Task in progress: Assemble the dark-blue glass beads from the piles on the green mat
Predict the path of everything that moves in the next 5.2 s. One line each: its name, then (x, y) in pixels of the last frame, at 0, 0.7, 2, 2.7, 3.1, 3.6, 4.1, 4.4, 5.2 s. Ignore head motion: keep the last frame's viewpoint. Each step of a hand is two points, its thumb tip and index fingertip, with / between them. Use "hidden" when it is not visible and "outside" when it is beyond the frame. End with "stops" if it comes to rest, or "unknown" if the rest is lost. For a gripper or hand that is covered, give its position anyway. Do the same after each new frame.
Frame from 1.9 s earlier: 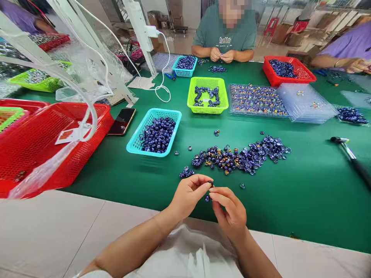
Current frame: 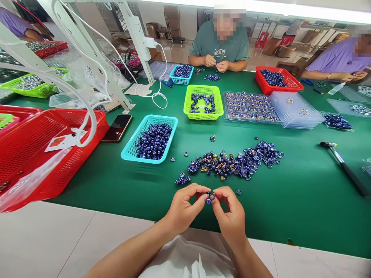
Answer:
dark-blue bead cap: (238, 192) (238, 192) (212, 191) (209, 191) (210, 194) (211, 197) (210, 198) (209, 198) (216, 198)
left hand: (206, 195)/(210, 194) (206, 197)/(210, 197) (209, 190)/(209, 187) (209, 194)/(209, 189) (207, 195)/(211, 191) (207, 202)/(211, 196) (207, 199)/(209, 196) (208, 196)/(206, 193) (213, 196)/(207, 201)
right hand: (215, 198)/(213, 196) (211, 196)/(209, 199) (217, 197)/(213, 192) (213, 197)/(212, 193) (213, 197)/(211, 195) (212, 198)/(209, 193) (211, 199)/(207, 194) (211, 202)/(207, 189) (217, 202)/(211, 195)

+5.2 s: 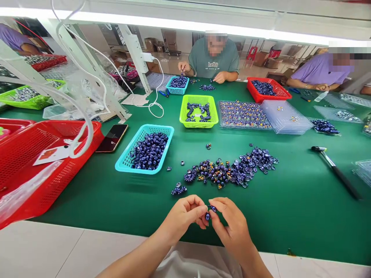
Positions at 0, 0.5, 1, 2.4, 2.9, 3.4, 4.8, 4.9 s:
dark-blue bead cap: (213, 208) (210, 212) (206, 215) hidden hidden hidden hidden hidden
dark-blue bead with gold fitting: hidden hidden hidden (201, 177) (203, 203) (216, 214) (197, 218) (197, 218)
left hand: (210, 206)/(204, 212) (214, 225)/(216, 199) (213, 227)/(216, 212) unknown
right hand: (214, 213)/(208, 205) (211, 218)/(205, 213) (209, 222)/(203, 217) (207, 183)/(202, 176) (210, 201)/(204, 199) (223, 214)/(217, 211) (203, 218)/(196, 217) (204, 218)/(197, 217)

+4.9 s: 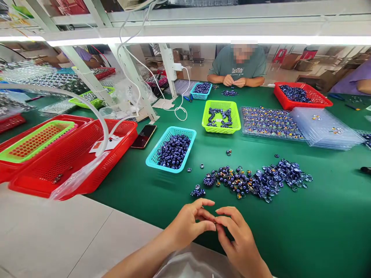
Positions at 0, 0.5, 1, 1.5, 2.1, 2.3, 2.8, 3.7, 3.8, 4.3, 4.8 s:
dark-blue bead with gold fitting: (216, 224) (222, 221) (226, 219) (228, 217) (237, 221) (230, 220) (227, 217) (225, 221) (224, 219) (220, 212) (220, 218)
dark-blue bead cap: hidden hidden (217, 195) (227, 206) (225, 209) (227, 215) (225, 214) (224, 214) (223, 214) (220, 207) (220, 210)
left hand: (215, 226)/(214, 205) (197, 185)/(199, 186) (218, 193)/(219, 190) (229, 205)/(233, 203) (226, 213)/(233, 206) (227, 220)/(238, 213) (226, 218)/(231, 214) (225, 218)/(235, 214) (226, 219)/(235, 213) (223, 209)/(225, 208) (223, 212)/(226, 212)
right hand: (223, 225)/(216, 223) (227, 224)/(221, 223) (231, 224)/(228, 221) (234, 225)/(229, 219) (244, 223)/(238, 219) (236, 221)/(230, 221) (231, 217)/(229, 220) (227, 214)/(228, 217) (226, 212)/(227, 216) (235, 219)/(228, 215) (228, 224)/(222, 216)

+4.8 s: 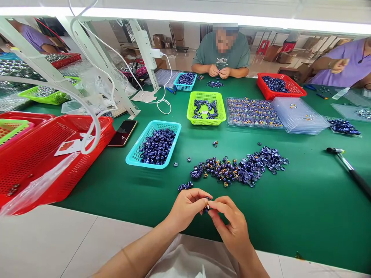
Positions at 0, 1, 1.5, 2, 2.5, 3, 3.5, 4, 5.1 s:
dark-blue bead with gold fitting: (207, 208) (216, 207) (213, 199) (220, 204) (216, 205) (215, 206) (215, 206) (213, 206) (219, 214)
dark-blue bead cap: (207, 201) (216, 203) (213, 195) (213, 196) (212, 197) (215, 200) (215, 200) (214, 201) (221, 208)
left hand: (210, 202)/(213, 202) (218, 207)/(221, 205) (214, 195)/(216, 195) (214, 197)/(215, 191) (214, 197)/(216, 194) (216, 202)/(220, 199) (214, 203)/(220, 200) (213, 203)/(219, 201) (217, 208)/(222, 208)
right hand: (214, 213)/(208, 206) (218, 204)/(219, 206) (215, 208)/(207, 214) (221, 207)/(218, 207) (223, 211)/(219, 206) (224, 210)/(220, 206) (224, 210)/(221, 206) (221, 209)/(217, 204) (238, 200)/(234, 199)

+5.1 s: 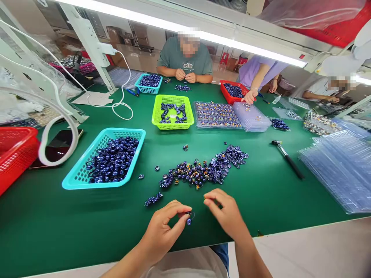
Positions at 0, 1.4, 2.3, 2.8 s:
dark-blue bead with gold fitting: (190, 219) (179, 203) (185, 209) (185, 210)
dark-blue bead cap: (191, 213) (182, 199) hidden hidden
left hand: (187, 214)/(192, 213) (183, 199)/(185, 198) (185, 206)/(189, 200) (184, 207)/(190, 200)
right hand: (208, 200)/(205, 200) (195, 207)/(189, 203) (190, 208)/(187, 204) (190, 209)/(187, 206)

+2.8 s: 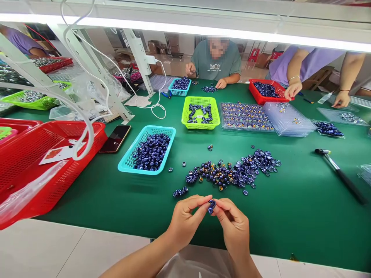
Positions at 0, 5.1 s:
left hand: (210, 205)/(216, 200) (213, 222)/(219, 214)
right hand: (215, 208)/(213, 205) (209, 224)/(205, 223)

